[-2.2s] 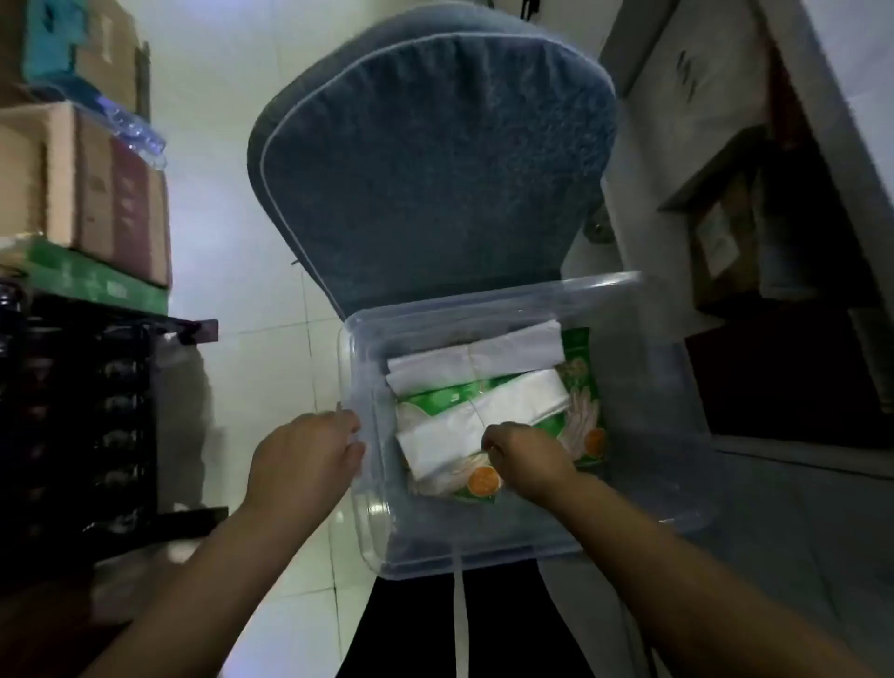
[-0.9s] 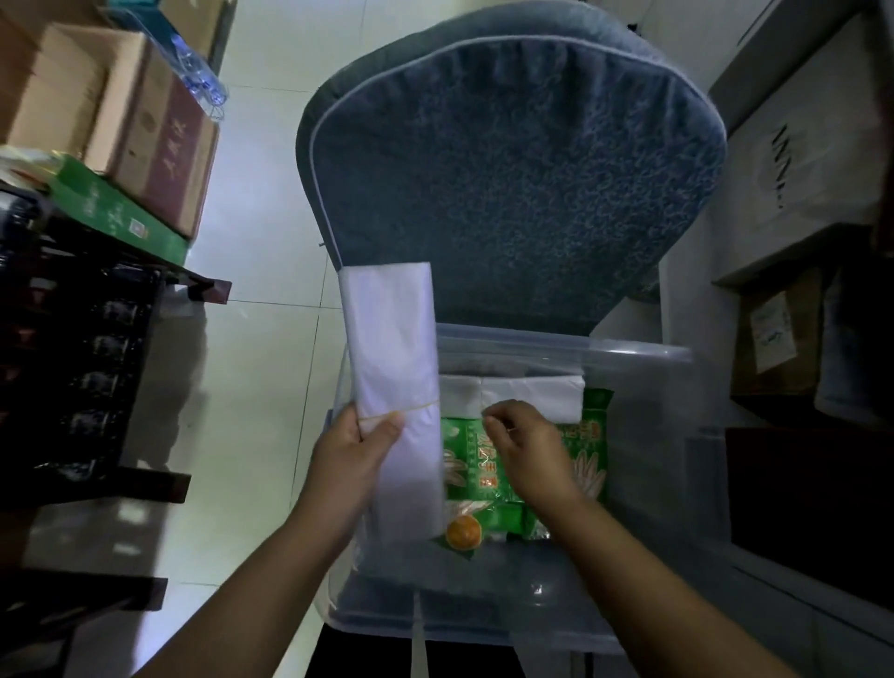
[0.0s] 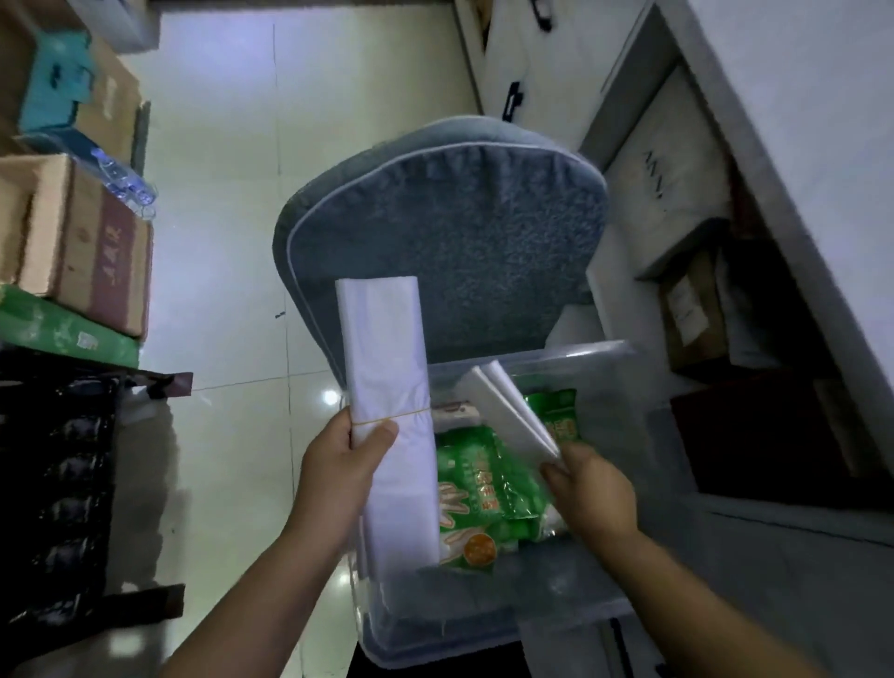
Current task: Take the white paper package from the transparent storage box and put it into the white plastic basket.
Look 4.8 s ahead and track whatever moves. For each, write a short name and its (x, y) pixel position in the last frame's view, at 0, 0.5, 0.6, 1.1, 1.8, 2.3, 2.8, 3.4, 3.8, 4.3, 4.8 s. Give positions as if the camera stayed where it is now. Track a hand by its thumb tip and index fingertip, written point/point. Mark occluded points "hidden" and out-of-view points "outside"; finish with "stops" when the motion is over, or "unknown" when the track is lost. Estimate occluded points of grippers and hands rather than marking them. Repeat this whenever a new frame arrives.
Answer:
banded white bag bundle: (390, 422) (722, 470) (886, 537) outside outside hidden hidden hidden hidden hidden hidden
banded white bag bundle: (514, 417) outside outside hidden hidden hidden outside outside outside stops
left hand: (396, 419)/(394, 415) (766, 509)/(755, 448) outside outside outside unknown
right hand: (543, 461)/(555, 458) outside outside unknown

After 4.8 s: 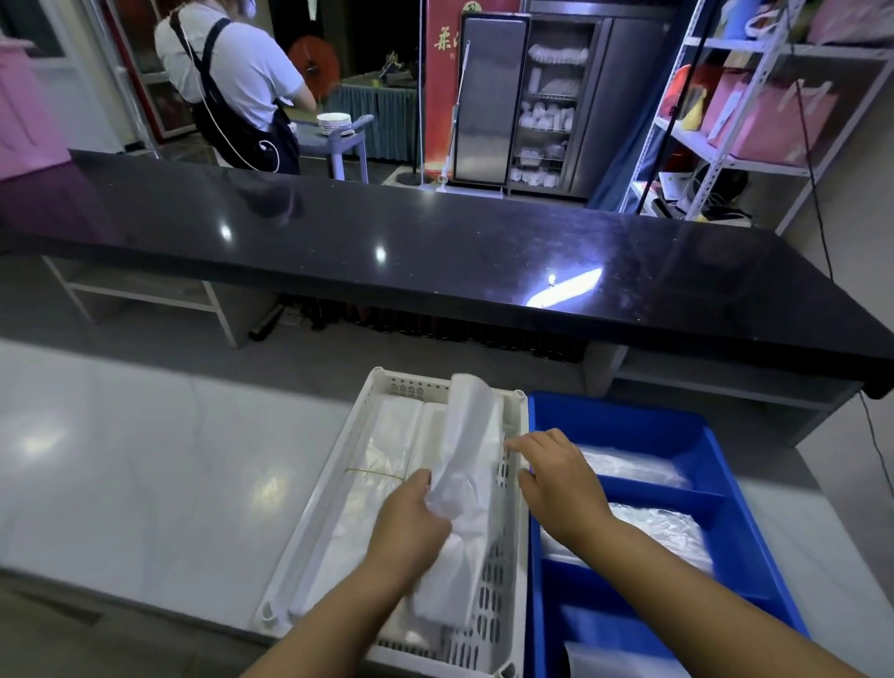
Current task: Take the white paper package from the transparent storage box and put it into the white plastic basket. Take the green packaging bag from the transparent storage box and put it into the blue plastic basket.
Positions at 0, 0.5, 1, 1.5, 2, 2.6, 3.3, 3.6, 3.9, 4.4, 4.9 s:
loose white plastic bags: (461, 496) (387, 504) (386, 511) stops
left hand: (441, 514)/(451, 498) (367, 519)/(374, 504) (399, 537)/(393, 484) (360, 587)/(388, 538) (218, 665)/(224, 672) outside outside outside outside outside outside
right hand: (523, 468)/(505, 444) (458, 482)/(440, 450) (383, 476)/(356, 457) (394, 437)/(387, 406) (349, 475)/(339, 460) outside outside outside outside outside outside

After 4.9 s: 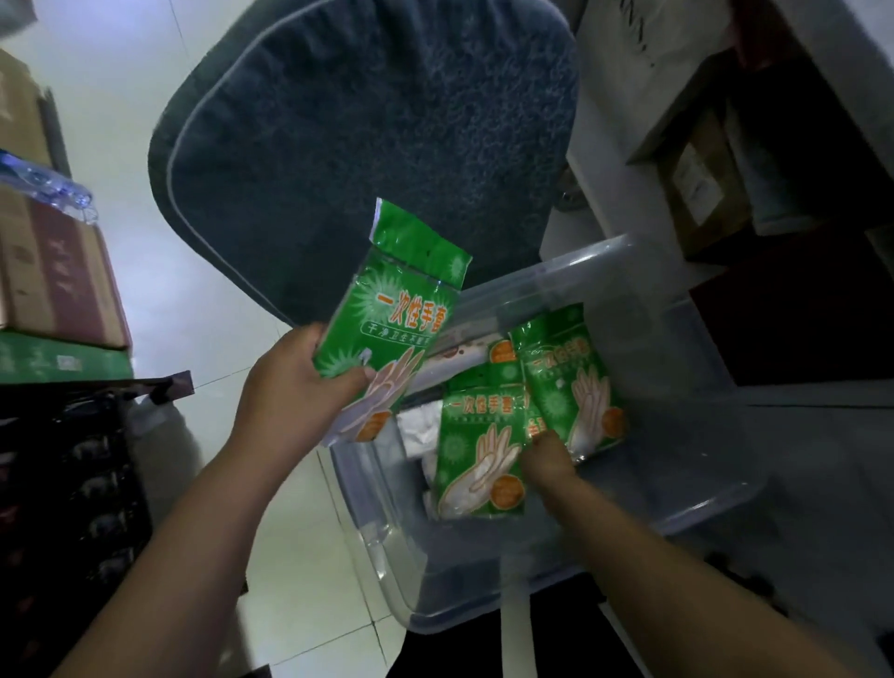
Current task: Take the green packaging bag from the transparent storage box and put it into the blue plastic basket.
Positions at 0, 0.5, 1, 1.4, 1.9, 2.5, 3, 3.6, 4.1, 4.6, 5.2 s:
green disposable glove pack: (391, 328) (403, 341) (477, 318) (875, 247) hidden hidden hidden hidden hidden hidden hidden
green disposable glove pack: (482, 450) (466, 447) (647, 388) outside hidden hidden hidden hidden hidden hidden hidden
left hand: (370, 368)/(357, 354) (374, 380)/(370, 365) (464, 343)/(460, 332) outside unknown
right hand: (524, 458)/(518, 454) (477, 450)/(488, 449) (657, 421)/(663, 394) outside unknown

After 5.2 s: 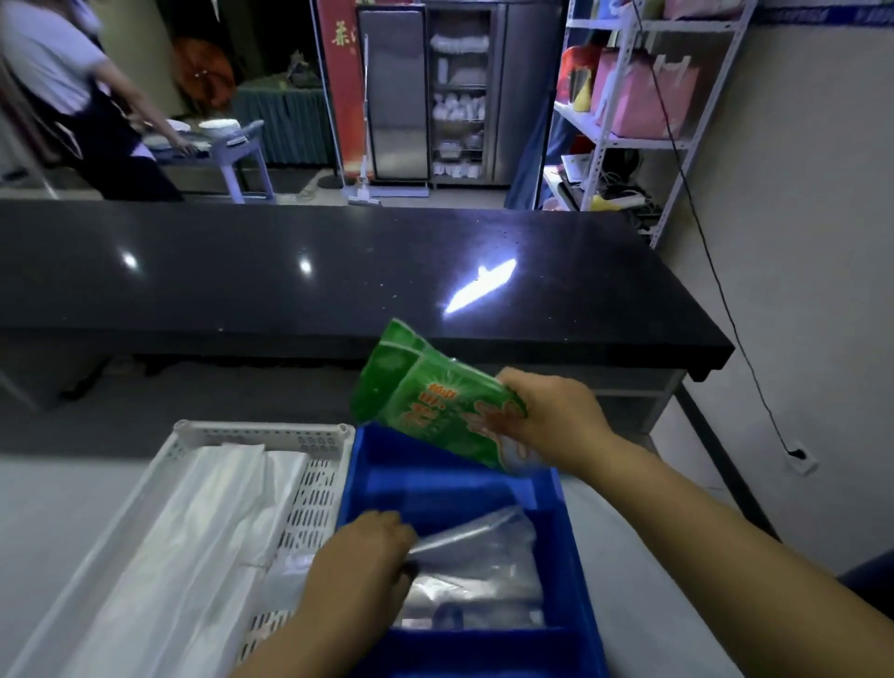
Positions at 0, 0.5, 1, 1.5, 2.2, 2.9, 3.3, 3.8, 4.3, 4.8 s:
green disposable glove pack: (447, 410) (435, 463) (432, 459) (446, 412) stops
green disposable glove pack: (450, 403) (433, 462) (430, 460) (446, 452) stops
folded clear plastic gloves: (426, 559) (407, 582) (415, 581) (448, 453) (443, 493) (450, 485) (449, 486) (449, 488) stops
left hand: (405, 622)/(391, 589) (391, 580)/(392, 561) (406, 605)/(394, 589) (430, 453)/(437, 443) (396, 484)/(408, 461) (407, 435)/(413, 426) (386, 455)/(389, 441) (373, 424)/(391, 404) (384, 526)/(396, 512) (328, 521)/(353, 500)
right hand: (482, 422)/(497, 400) (452, 468)/(449, 446) (442, 451)/(441, 398) (481, 464)/(489, 460) (478, 482)/(473, 469) (498, 429)/(510, 441) (524, 403)/(518, 404) (533, 404)/(522, 406) (507, 480)/(505, 484) (468, 463)/(486, 477)

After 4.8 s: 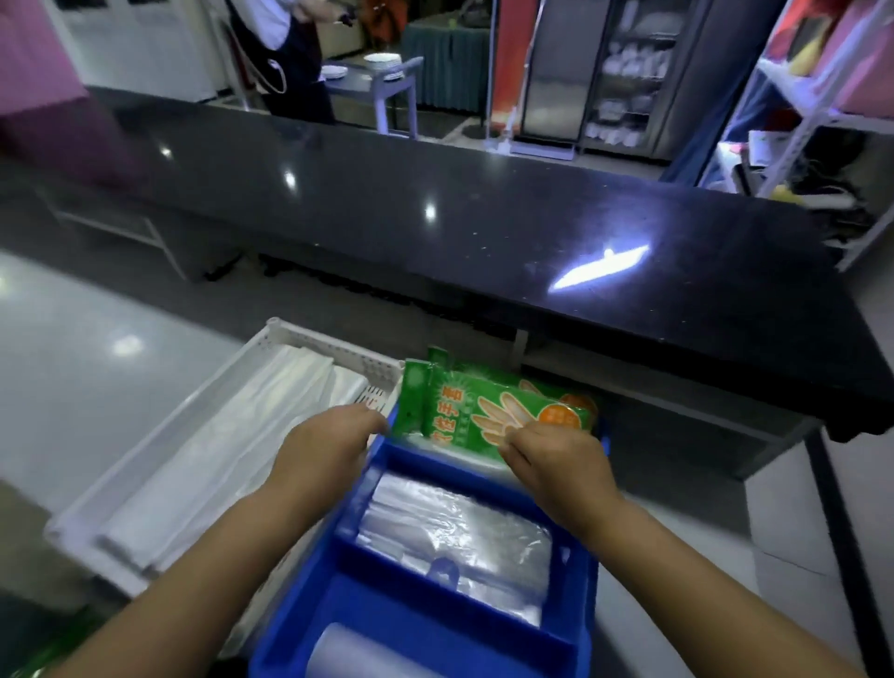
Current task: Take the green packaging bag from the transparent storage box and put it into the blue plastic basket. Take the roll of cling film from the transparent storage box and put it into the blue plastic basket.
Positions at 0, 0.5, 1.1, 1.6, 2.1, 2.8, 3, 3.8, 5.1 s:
left hand: (355, 448)/(382, 436) outside outside outside outside outside outside outside unknown
right hand: (503, 441)/(518, 461) (223, 538)/(270, 541) outside outside outside outside outside outside outside

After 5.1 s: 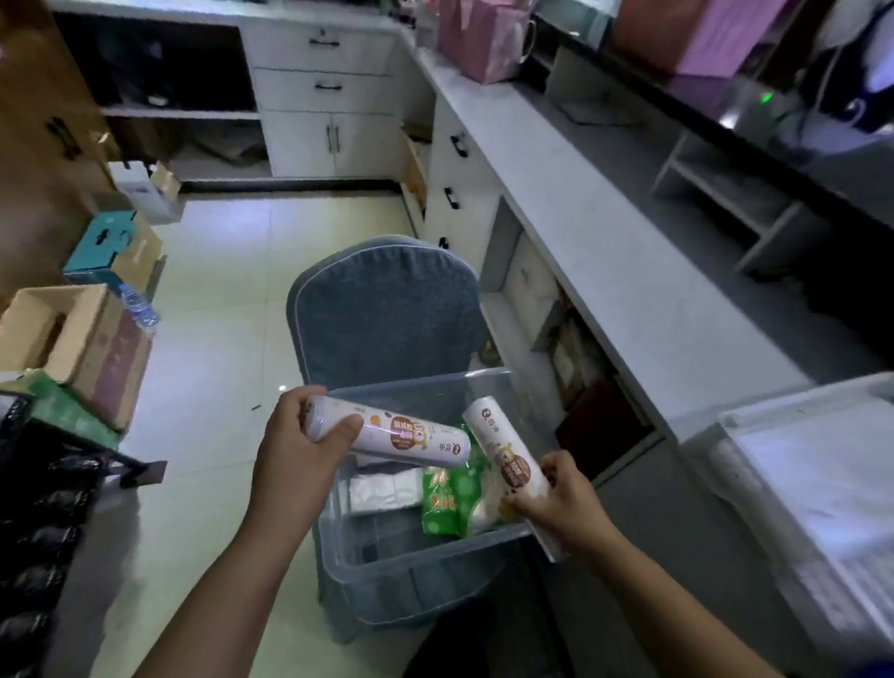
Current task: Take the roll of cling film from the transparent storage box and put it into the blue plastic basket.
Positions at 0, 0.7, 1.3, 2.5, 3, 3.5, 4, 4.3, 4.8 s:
labelled cling film roll: (388, 432) outside outside outside hidden hidden outside outside outside
labelled cling film roll: (514, 471) outside outside outside stops
left hand: (351, 414)/(329, 387) outside outside outside outside outside outside outside outside
right hand: (507, 506)/(535, 477) outside outside outside outside outside outside outside outside

